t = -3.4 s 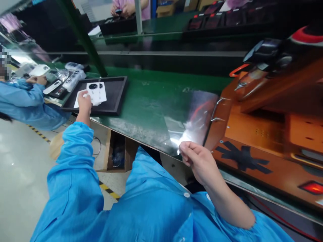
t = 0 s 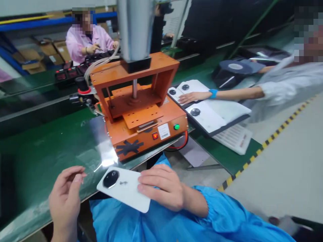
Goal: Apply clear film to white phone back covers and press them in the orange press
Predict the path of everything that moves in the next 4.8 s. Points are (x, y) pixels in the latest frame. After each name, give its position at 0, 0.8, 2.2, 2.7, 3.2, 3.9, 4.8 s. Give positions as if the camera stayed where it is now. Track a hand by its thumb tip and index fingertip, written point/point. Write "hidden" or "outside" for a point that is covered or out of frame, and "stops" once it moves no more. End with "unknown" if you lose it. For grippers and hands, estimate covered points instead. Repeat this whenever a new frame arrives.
white phone back cover: (125, 189) (189, 155) (140, 112) (141, 116) (141, 117) (148, 128) (148, 128)
white phone back cover: (147, 125) (147, 125) (129, 182) (133, 186) (141, 183) (143, 162) (191, 129)
left hand: (82, 180)/(82, 165) (135, 134)/(124, 131) (130, 183)/(130, 189) (132, 186)/(134, 190) (140, 189)/(139, 197) (138, 170)/(135, 177) (136, 177)/(137, 165)
right hand: (149, 194)/(138, 190) (213, 164)/(213, 160) (144, 117)/(141, 119) (147, 123)/(144, 122) (138, 114)/(140, 105) (183, 137)/(175, 129) (197, 140)/(193, 145)

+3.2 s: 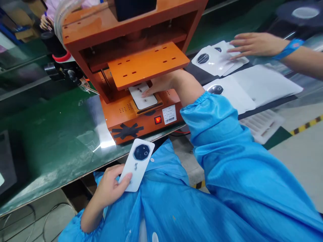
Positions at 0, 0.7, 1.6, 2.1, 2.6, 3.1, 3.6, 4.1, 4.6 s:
white phone back cover: (142, 95) (148, 111) stops
white phone back cover: (137, 165) (142, 145) (203, 112) (206, 57) (198, 69) (198, 69) hidden hidden hidden
clear film sheet: hidden hidden hidden hidden hidden hidden (86, 144) (90, 146) (93, 149)
left hand: (133, 172)/(133, 179) (135, 153)/(131, 160) (131, 161)/(132, 150) (91, 148)/(91, 145) (89, 149)/(93, 148) (71, 137)/(74, 131) (85, 140)/(83, 136) (86, 140)/(87, 136) (84, 141)/(87, 137)
right hand: (139, 92)/(142, 80) (190, 122)/(182, 112) (207, 127)/(201, 132) (216, 59)/(216, 56) (211, 51)/(223, 48) unknown

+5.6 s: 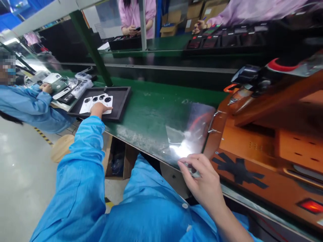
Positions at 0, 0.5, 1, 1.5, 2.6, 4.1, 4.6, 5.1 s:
white phone back cover: (310, 174) (310, 174) (310, 174) (310, 174) (310, 174) (310, 174) (310, 174) outside
white phone back cover: (107, 104) (140, 128) (156, 147) (157, 147) (157, 147) (305, 234) outside outside
clear film sheet: (178, 143) (179, 139) (159, 139) (156, 140) (155, 140) hidden hidden hidden
left hand: (117, 99)/(105, 103) (132, 128)/(131, 119) (160, 168)/(154, 148) (161, 169)/(157, 152) (161, 169)/(158, 152) (217, 138)/(206, 134) outside/(260, 132) outside
right hand: (181, 162)/(181, 165) (183, 139)/(182, 144) (162, 131)/(163, 137) (157, 133)/(159, 138) (158, 134)/(158, 136) outside unknown

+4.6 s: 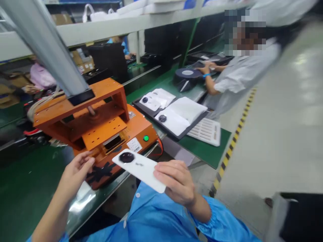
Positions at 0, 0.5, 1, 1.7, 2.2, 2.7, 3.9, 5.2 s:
white phone back cover: (111, 139) (107, 132) (111, 159) (116, 208) (119, 209) (126, 200) (128, 191) (139, 120)
white phone back cover: (140, 169) (144, 158) (125, 138) (112, 139) (112, 139) (112, 139) (118, 152) (118, 152)
left hand: (99, 157)/(94, 153) (107, 139)/(105, 134) unknown
right hand: (164, 179)/(155, 175) (162, 167)/(152, 165) (139, 142)/(131, 140) (116, 141)/(114, 134) unknown

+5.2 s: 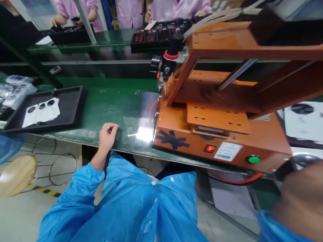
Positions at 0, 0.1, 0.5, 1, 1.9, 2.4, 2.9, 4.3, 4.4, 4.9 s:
white phone back cover: (52, 108) (52, 108) (52, 108) (52, 108) (52, 108) (52, 108) (52, 108) (52, 108) (54, 110) (45, 105)
clear film sheet: (131, 128) (131, 128) (130, 119) (123, 138) (130, 143) (129, 144) (133, 145) (129, 138) (131, 140) (134, 133)
left hand: (115, 126)/(118, 127) (113, 118)/(115, 119) (131, 112)/(124, 100) (118, 149)/(124, 152) (121, 155)/(126, 154) (120, 161)/(126, 158) (86, 152)/(83, 152) (67, 110)/(67, 113) (62, 102)/(56, 107) (43, 98)/(39, 99)

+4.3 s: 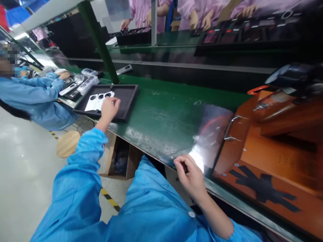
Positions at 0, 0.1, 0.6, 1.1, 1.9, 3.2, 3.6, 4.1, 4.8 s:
white phone back cover: outside outside outside outside outside outside outside outside (321, 194)
white phone back cover: (108, 97) (110, 98) (105, 92) (167, 150) (170, 152) (168, 153) (174, 162) outside outside
clear film sheet: (179, 151) (180, 153) (190, 147) (183, 147) (169, 144) hidden hidden hidden hidden
left hand: (122, 101)/(121, 104) (119, 92)/(113, 96) (108, 86)/(104, 86) (170, 161)/(167, 147) (173, 177)/(170, 157) (171, 175)/(169, 158) (168, 164)/(180, 161) unknown
right hand: (177, 160)/(176, 165) (177, 159)/(176, 164) (182, 156)/(181, 163) (187, 135)/(186, 140) (173, 138)/(175, 143) (172, 138)/(176, 137) (187, 187)/(179, 171) outside outside

